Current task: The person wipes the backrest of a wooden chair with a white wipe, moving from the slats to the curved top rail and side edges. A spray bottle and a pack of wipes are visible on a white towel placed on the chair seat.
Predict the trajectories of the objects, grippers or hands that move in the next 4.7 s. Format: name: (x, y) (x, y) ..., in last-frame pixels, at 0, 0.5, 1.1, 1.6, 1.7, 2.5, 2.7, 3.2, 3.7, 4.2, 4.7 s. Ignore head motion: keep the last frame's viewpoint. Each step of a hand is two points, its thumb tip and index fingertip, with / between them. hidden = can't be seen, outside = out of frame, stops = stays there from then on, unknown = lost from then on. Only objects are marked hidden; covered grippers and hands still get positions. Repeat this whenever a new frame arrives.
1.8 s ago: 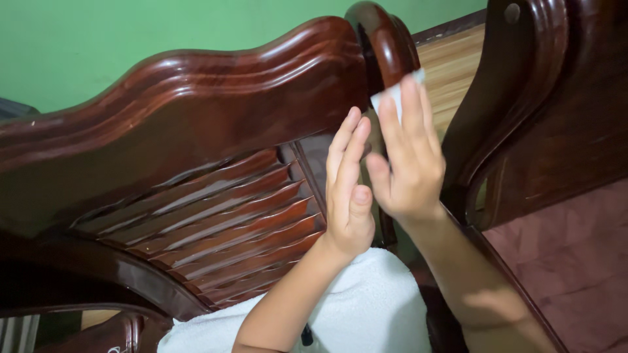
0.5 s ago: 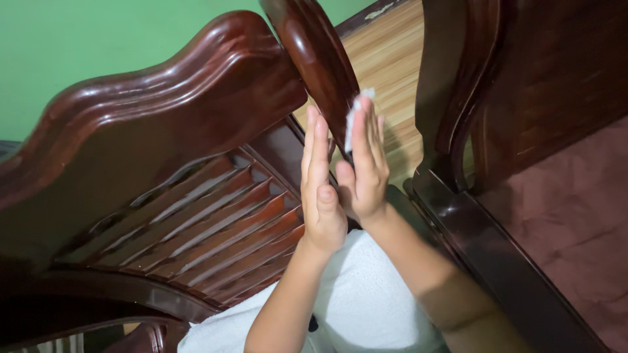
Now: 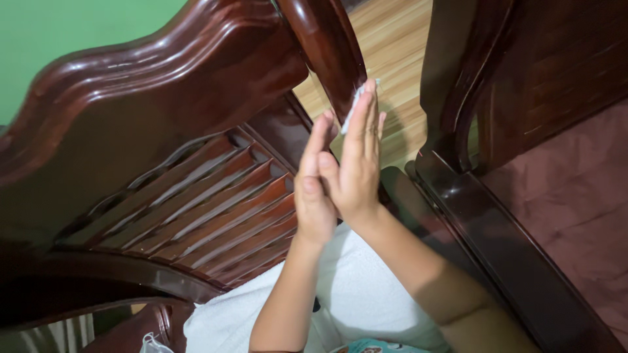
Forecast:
white square wipe: (357, 105) (360, 145) (380, 131) (387, 141) (399, 151) (389, 170) (384, 159) (397, 176) (394, 174) (367, 123) (365, 168)
left hand: (306, 181)/(322, 118) (314, 179)/(333, 133) (327, 193)/(344, 158) (332, 200)/(352, 170) (333, 200)/(354, 174) (345, 211)/(363, 195) (342, 214)/(360, 198) (339, 209)/(357, 194) (338, 213)/(354, 198) (333, 217)/(349, 200) (332, 215)/(349, 200)
right hand: (323, 159)/(370, 102) (329, 178)/(371, 140) (359, 159)/(388, 124) (395, 149)/(390, 127) (413, 154)/(404, 135) (390, 193)/(387, 170) (392, 173)/(381, 159) (406, 191)/(393, 176) (396, 182)/(393, 178) (363, 141)/(353, 136) (375, 176)/(358, 167)

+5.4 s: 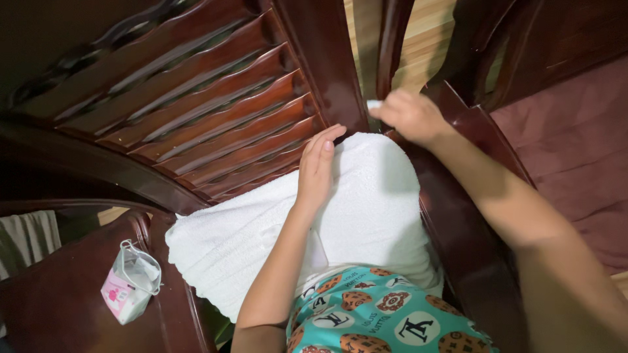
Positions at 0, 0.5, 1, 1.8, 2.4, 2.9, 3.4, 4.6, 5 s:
white square wipe: (376, 106) (362, 79) (300, 12) (334, 77) (305, 64) (205, 35) outside hidden hidden
left hand: (328, 139)/(344, 130) (317, 144)/(333, 135) (313, 152)/(328, 143) (310, 155)/(325, 145) (288, 151)/(307, 140) (164, 129)/(198, 92) (86, 165)/(115, 126) (212, 203)/(204, 191) (239, 226)/(239, 222)
right hand: (385, 116)/(374, 112) (375, 89)/(373, 88) (331, 21)/(312, 21) (347, 82)/(335, 81) (316, 62)/(309, 59) outside (95, 85)/(34, 14) unknown

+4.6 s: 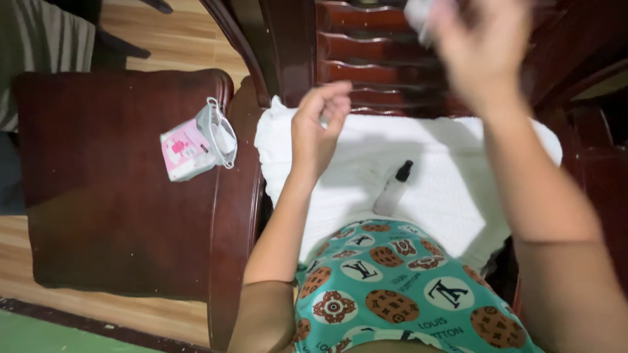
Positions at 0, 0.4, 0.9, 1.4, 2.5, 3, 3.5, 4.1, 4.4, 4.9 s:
white square wipe: hidden hidden hidden hidden (289, 68) outside outside outside outside outside
pink and clear drawstring pack of wipes: (198, 143) (198, 143) (198, 143) (177, 150) (185, 156) stops
left hand: (346, 106)/(346, 88) (340, 143)/(342, 138) (305, 154)/(302, 150) (226, 166)/(219, 157) (292, 84)/(283, 70) outside outside outside outside outside

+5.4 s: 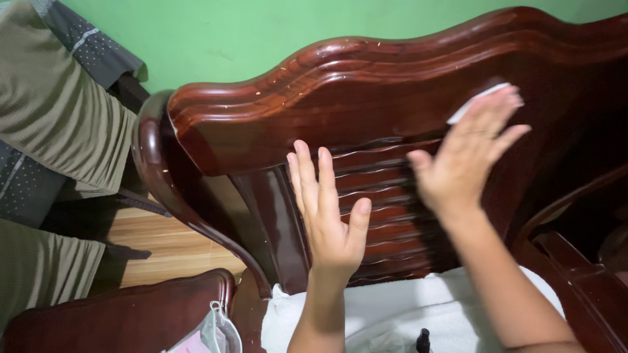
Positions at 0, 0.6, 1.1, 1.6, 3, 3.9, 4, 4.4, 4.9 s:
white square wipe: (481, 102) (342, 137) (562, 94) (588, 58) (534, 121) outside outside (620, 109) (569, 59)
left hand: (367, 199)/(324, 150) (377, 206)/(334, 160) (430, 213)/(402, 162) (433, 213)/(412, 162) (411, 206)/(392, 169) (412, 211)/(390, 172) (411, 211)/(390, 172) (407, 209)/(384, 171) (405, 208)/(384, 171)
right hand: (414, 153)/(484, 102) (320, 176)/(330, 134) (482, 142)/(562, 92) (498, 117)/(589, 69) (470, 157)/(546, 116) (552, 62)/outside (549, 68)/outside (517, 136)/(605, 106) (463, 136)/(542, 73)

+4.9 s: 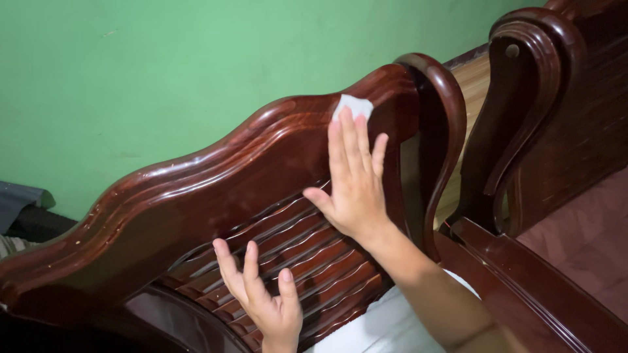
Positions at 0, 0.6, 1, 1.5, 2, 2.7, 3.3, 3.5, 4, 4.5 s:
white square wipe: (353, 110) (350, 124) (385, 132) (382, 118) (401, 115) (344, 149) (348, 143) (382, 124) (327, 125) (322, 115)
left hand: (284, 268)/(251, 244) (284, 268)/(253, 243) (288, 266)/(259, 241) (289, 265)/(261, 242) (290, 264)/(263, 241) (296, 261)/(270, 239) (293, 260)/(267, 238) (282, 262)/(254, 241) (272, 265)/(242, 244) (270, 266)/(240, 245)
right hand: (306, 191)/(344, 123) (316, 190)/(345, 131) (341, 171)/(380, 127) (324, 185)/(368, 128) (347, 165)/(397, 117) (307, 207)/(344, 144) (309, 203)/(338, 146) (333, 181)/(376, 127) (287, 193)/(314, 131) (287, 185)/(315, 124)

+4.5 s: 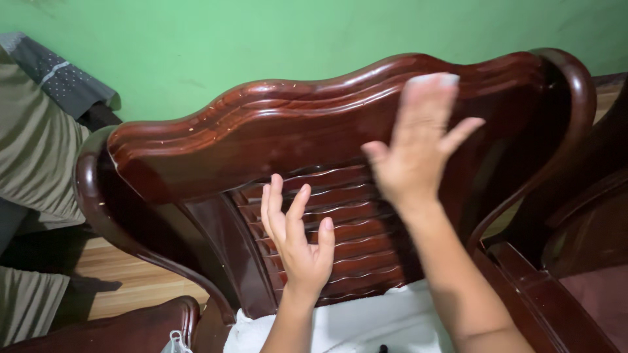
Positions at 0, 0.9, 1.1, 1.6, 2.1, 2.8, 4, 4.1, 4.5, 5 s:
white square wipe: (432, 84) (340, 150) (296, 131) (272, 125) (404, 75) (187, 139) (72, 158) (60, 160) (61, 172) (79, 185)
left hand: (327, 219)/(306, 189) (306, 223)/(280, 195) (299, 225)/(272, 196) (272, 226)/(239, 199) (264, 225)/(232, 199) (203, 255)/(161, 235) (123, 298)/(96, 283) (122, 299)/(95, 283) (115, 306)/(88, 294) (121, 296)/(96, 282)
right hand: (365, 147)/(418, 92) (298, 203)/(327, 147) (283, 191)/(292, 136) (251, 189)/(264, 131) (349, 128)/(398, 64) (175, 204)/(172, 141) (77, 178)/(68, 167) (91, 220)/(74, 195) (90, 239)/(82, 202) (113, 227)/(86, 225)

